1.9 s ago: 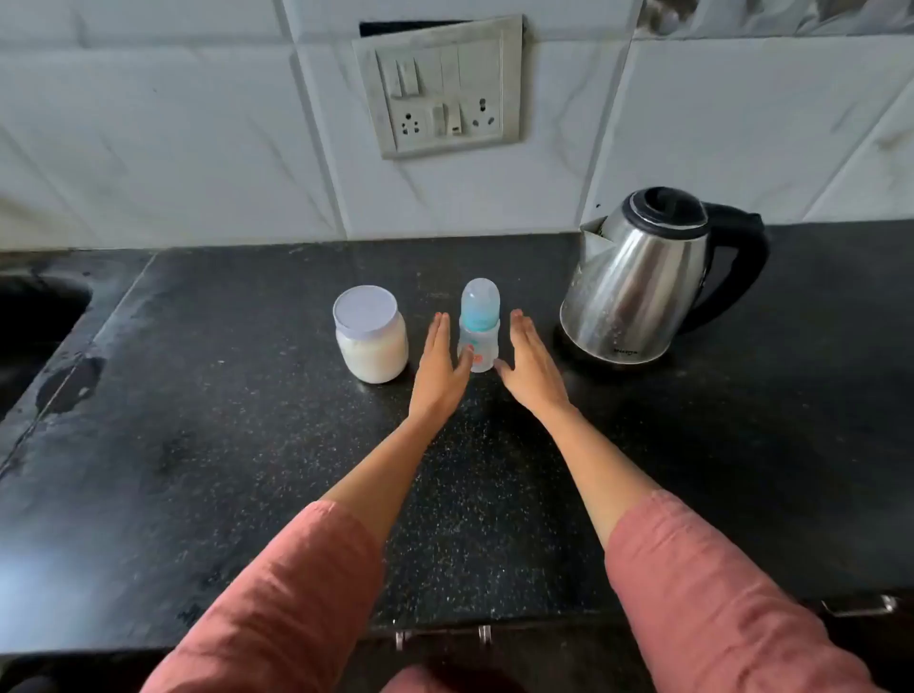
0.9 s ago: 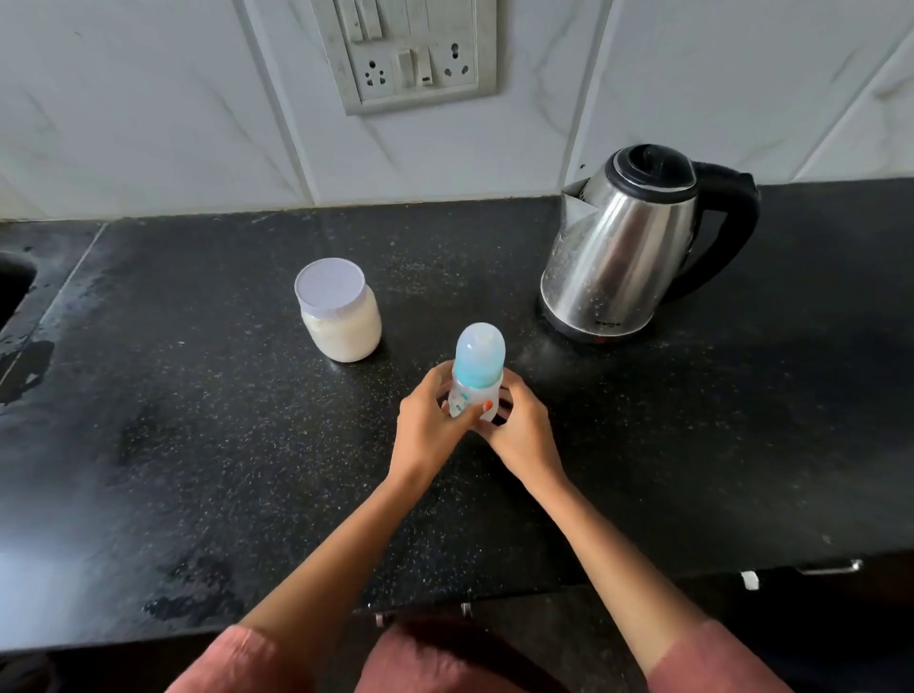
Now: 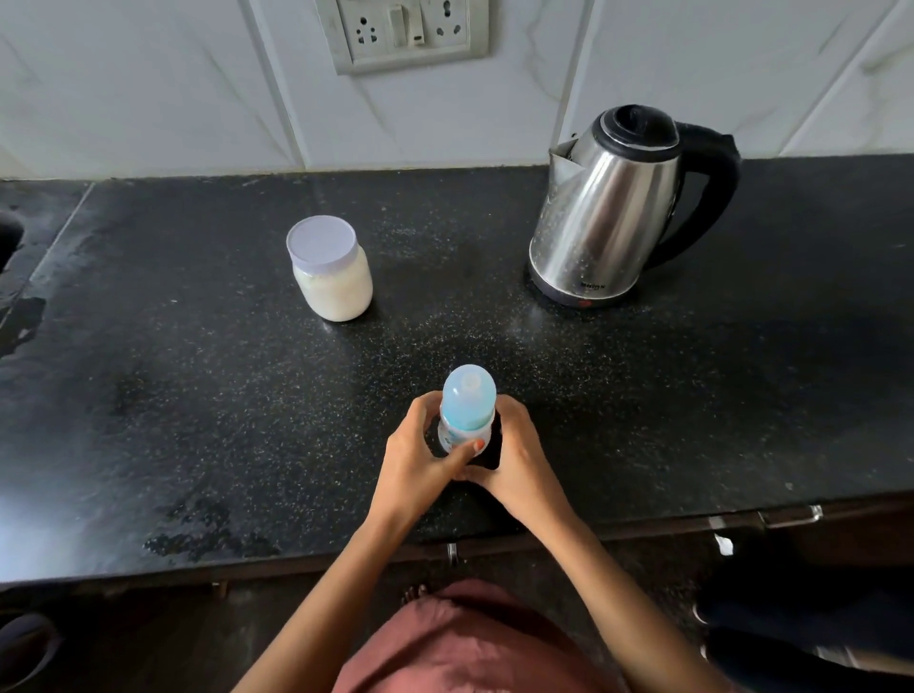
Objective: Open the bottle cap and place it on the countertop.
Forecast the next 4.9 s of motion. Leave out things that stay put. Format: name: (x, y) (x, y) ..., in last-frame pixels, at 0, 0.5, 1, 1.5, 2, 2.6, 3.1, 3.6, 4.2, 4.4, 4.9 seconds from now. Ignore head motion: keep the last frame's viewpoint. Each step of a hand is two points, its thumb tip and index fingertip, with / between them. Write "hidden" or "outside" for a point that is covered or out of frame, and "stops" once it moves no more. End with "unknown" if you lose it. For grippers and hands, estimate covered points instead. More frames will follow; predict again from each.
blue bottle cap: (468, 396) (466, 399) (467, 398) (468, 399) (470, 399) (468, 398) (469, 396) (469, 395) (469, 393) (473, 384) (604, 370)
left hand: (481, 444)/(452, 393) (478, 439)/(465, 395) (482, 444)/(467, 390) (491, 445)/(472, 394) (481, 448)/(466, 392) stops
right hand: (455, 468)/(481, 401) (436, 435)/(468, 369) (441, 425)/(465, 370) (475, 441)/(437, 352) (453, 428)/(457, 366) (440, 429)/(468, 360) (439, 433)/(466, 362) (441, 437)/(462, 359) (448, 428)/(462, 357) (459, 418)/(465, 344) (584, 389)/(616, 340)

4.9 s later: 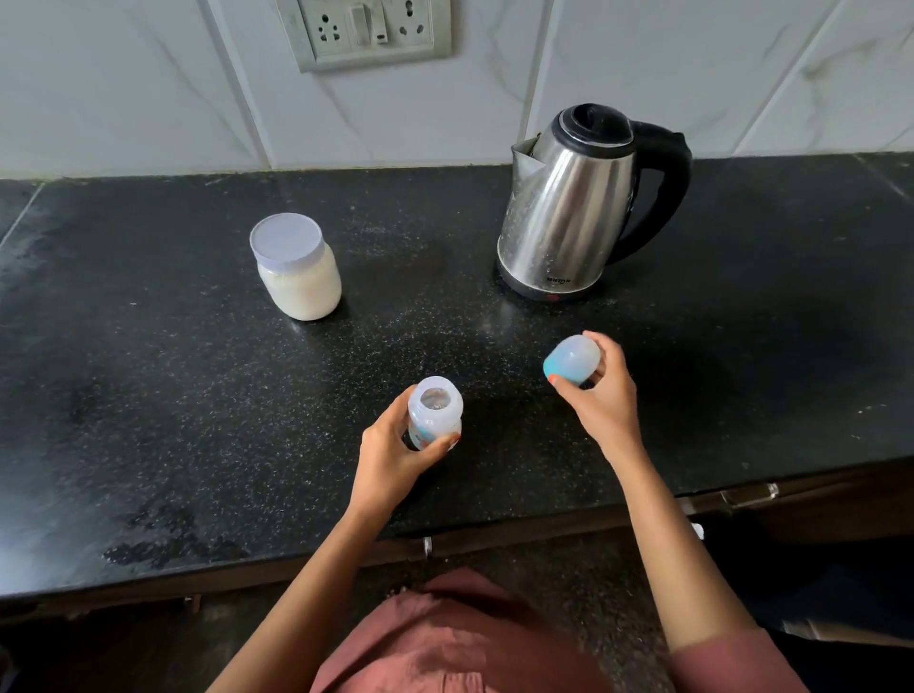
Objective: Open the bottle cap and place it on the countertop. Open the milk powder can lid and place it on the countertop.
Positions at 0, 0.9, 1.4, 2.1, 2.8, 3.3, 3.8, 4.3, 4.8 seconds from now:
blue bottle cap: (571, 361) (562, 379) (580, 381) stops
milk powder jar: (301, 281) (301, 281) (301, 281) (303, 283) (273, 358) (269, 434) (257, 439) (238, 441) (243, 444)
lavender jar lid: (286, 240) (286, 240) (286, 240) (285, 237) (249, 307) (247, 399) (241, 399) (229, 405) (232, 412)
left hand: (456, 439)/(432, 386) (453, 443)/(413, 378) (301, 345)/(268, 316) (309, 289)/(273, 241) (282, 371)/(245, 298) (270, 463)/(240, 378) (285, 460)/(232, 381) (286, 433)/(243, 379) (293, 443)/(248, 387)
right hand: (551, 379)/(581, 331) (529, 373)/(551, 345) (378, 298)/(380, 271) (304, 294)/(317, 229) (268, 378)/(294, 291) (258, 461)/(285, 371) (263, 435)/(270, 360) (215, 423)/(219, 353) (242, 437)/(200, 398)

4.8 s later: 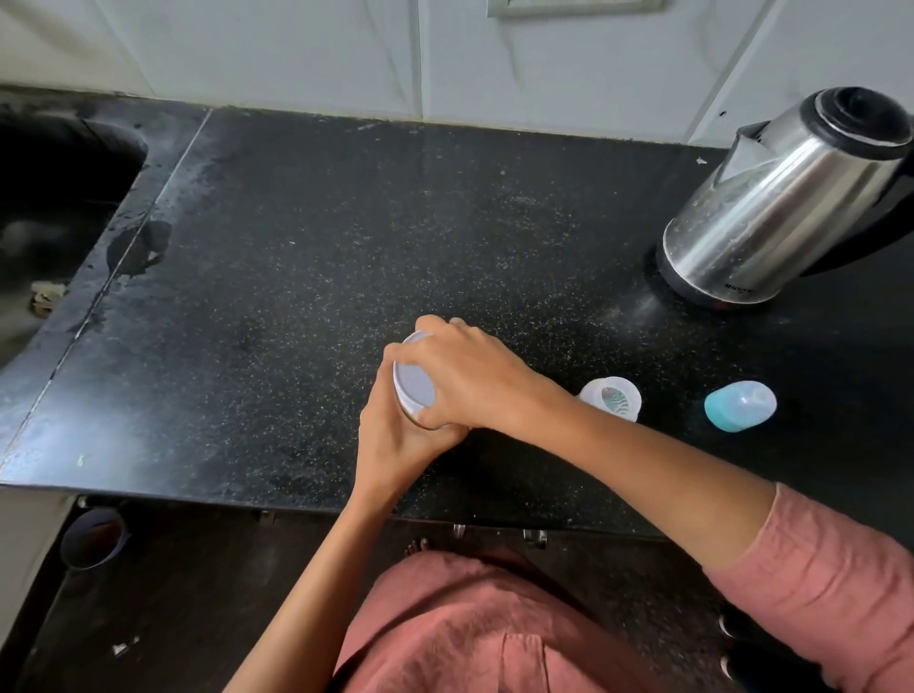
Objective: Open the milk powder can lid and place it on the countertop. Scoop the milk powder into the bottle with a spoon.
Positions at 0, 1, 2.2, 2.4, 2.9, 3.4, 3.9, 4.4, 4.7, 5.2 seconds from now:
milk powder jar: (420, 410) (428, 407) (440, 383) (440, 382) (440, 380) (438, 385) (431, 388) (436, 386) (437, 386) (429, 387)
lavender jar lid: (421, 379) (429, 378) (472, 287) (458, 302) stops
mint green measuring spoon: hidden hidden (439, 377) (439, 377) (439, 377) (437, 377) (433, 375) (430, 360) (436, 367) (426, 384)
right hand: (423, 403)/(384, 356) (435, 418)/(379, 352) (459, 314)/(447, 256) (458, 329)/(435, 277) (445, 333)/(426, 273) (443, 357)/(441, 358) (446, 347)/(437, 340) (429, 347)/(437, 347) (440, 345)/(440, 353) (429, 361)/(435, 373)

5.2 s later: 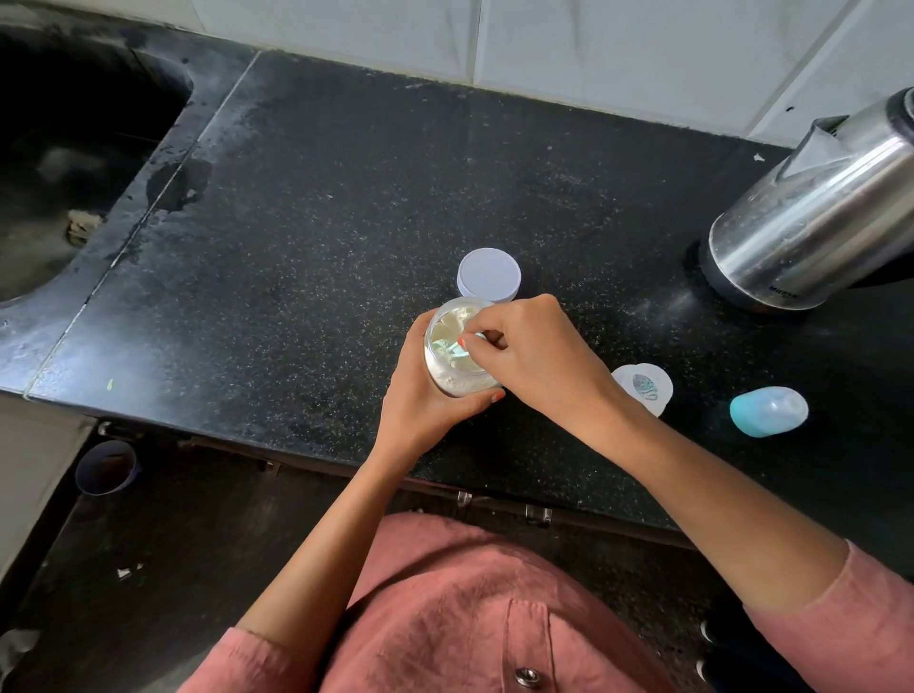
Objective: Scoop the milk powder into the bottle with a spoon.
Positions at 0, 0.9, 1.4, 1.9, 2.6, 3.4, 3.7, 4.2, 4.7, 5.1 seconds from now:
clear baby bottle: (640, 390) (640, 390) (640, 390) (640, 390) (640, 390) (640, 390) (640, 390) (629, 402) (620, 389) (616, 383)
mint green measuring spoon: (456, 349) (453, 348) (471, 344) (488, 346) (493, 344) (620, 336) (711, 373) (714, 388) (697, 361) (683, 362)
left hand: (500, 392)/(460, 315) (502, 390)/(459, 313) (505, 392)/(462, 315) (505, 393)/(461, 312) (507, 394)/(462, 311) (535, 398)/(497, 340) (633, 437)/(600, 367) (652, 428)/(621, 367) (643, 419)/(609, 352) (640, 416)/(606, 345)
right hand: (465, 324)/(468, 338) (464, 327)/(460, 355) (499, 326)/(491, 341) (518, 336)/(513, 338) (524, 342)/(518, 340) (671, 346)/(662, 342) (767, 386)/(760, 386) (767, 401)/(763, 401) (753, 370)/(740, 368) (739, 364)/(732, 364)

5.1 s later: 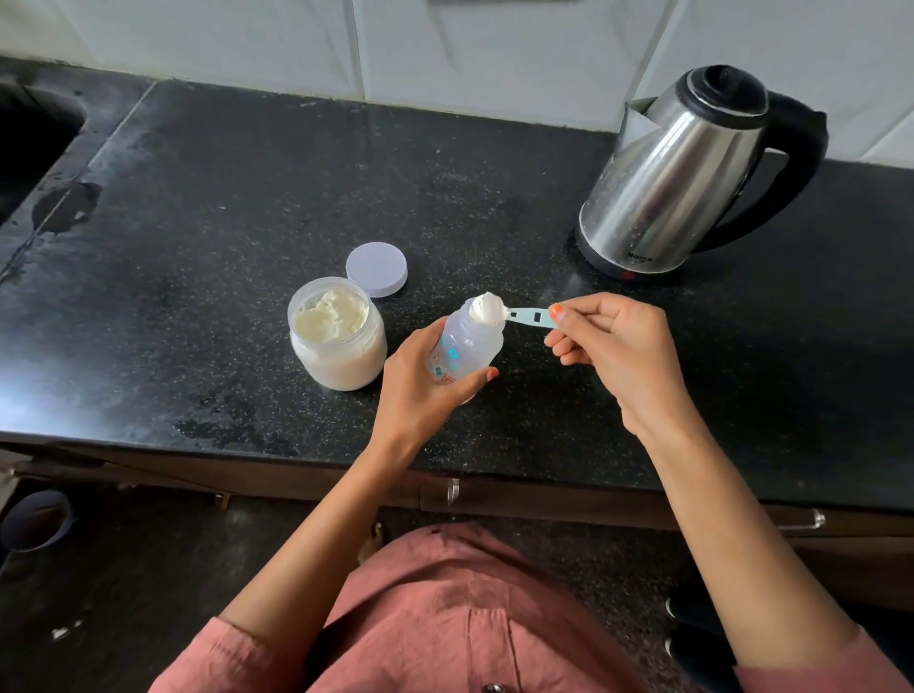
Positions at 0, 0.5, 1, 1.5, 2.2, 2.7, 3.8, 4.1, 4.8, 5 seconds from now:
clear baby bottle: (467, 342) (468, 334) (471, 332) (475, 332) (475, 326) (482, 327) (491, 351) (482, 346) stops
mint green measuring spoon: (518, 314) (510, 308) (505, 305) (516, 298) (511, 299) (536, 291) (528, 303) (436, 271) (332, 315) (333, 318)
left hand: (493, 370)/(461, 311) (495, 364)/(465, 305) (503, 358)/(475, 295) (505, 358)/(479, 295) (506, 354)/(482, 292) (509, 359)/(483, 299) (518, 390)/(480, 319) (457, 375)/(436, 330) (363, 354)/(300, 300) (361, 351)/(300, 299)
right hand: (554, 307)/(546, 307) (542, 306)/(536, 303) (537, 322)/(535, 317) (552, 318)/(551, 316) (547, 321)/(548, 316) (570, 305)/(560, 303) (561, 314)/(554, 313) (470, 277)/(461, 277) (342, 316)/(348, 317) (345, 300)/(342, 301)

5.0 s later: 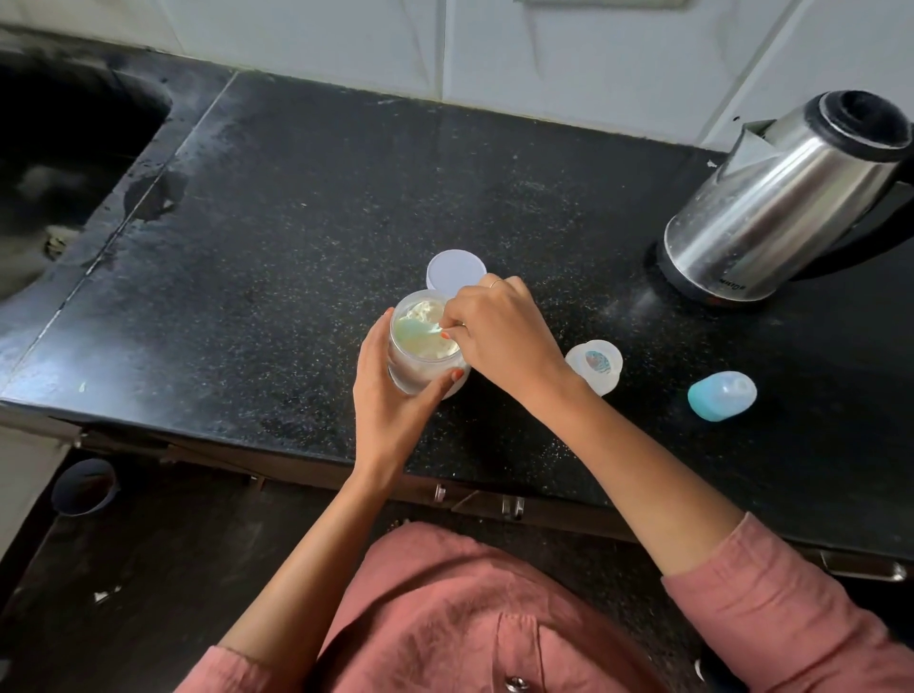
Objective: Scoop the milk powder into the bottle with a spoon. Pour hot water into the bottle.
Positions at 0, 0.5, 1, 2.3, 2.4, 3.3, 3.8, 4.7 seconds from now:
clear baby bottle: (593, 369) (593, 369) (593, 369) (596, 284) (596, 277) (609, 266) stops
left hand: (459, 368)/(397, 309) (456, 369)/(391, 308) (527, 370)/(484, 300) (608, 309)/(593, 262) (610, 299)/(590, 254) (613, 288)/(596, 243) (613, 291)/(590, 247) (610, 293)/(588, 247)
right hand: (447, 315)/(440, 314) (451, 310)/(449, 313) (619, 311)/(600, 287) (590, 317)/(596, 278) (593, 307)/(596, 269) (902, 187)/outside outside outside

